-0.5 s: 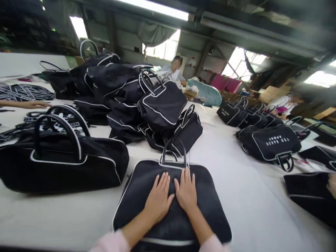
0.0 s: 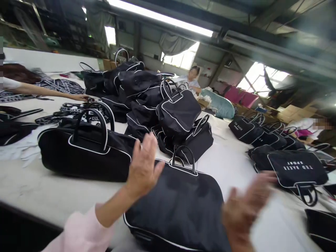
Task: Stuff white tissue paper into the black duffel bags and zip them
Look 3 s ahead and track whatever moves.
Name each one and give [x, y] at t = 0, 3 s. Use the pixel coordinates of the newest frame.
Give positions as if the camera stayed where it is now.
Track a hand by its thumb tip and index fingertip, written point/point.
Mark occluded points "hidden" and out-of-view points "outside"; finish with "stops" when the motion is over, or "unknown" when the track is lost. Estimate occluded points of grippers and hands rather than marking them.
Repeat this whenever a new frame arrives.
black duffel bag with white piping: [176, 206] [188, 216]
left hand: [163, 168]/[161, 148] [150, 176]/[161, 182]
right hand: [208, 197]/[216, 177] [249, 219]/[238, 209]

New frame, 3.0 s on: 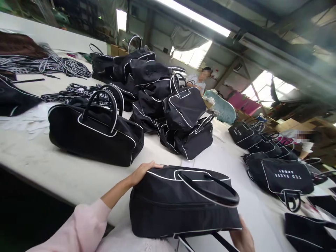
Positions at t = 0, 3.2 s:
black duffel bag with white piping: [184, 202] [218, 211]
left hand: [155, 161]/[163, 168] [203, 193]/[202, 189]
right hand: [239, 210]/[229, 202] outside/[242, 235]

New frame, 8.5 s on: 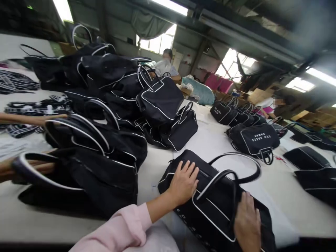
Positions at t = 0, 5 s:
black duffel bag with white piping: [84, 183] [62, 222]

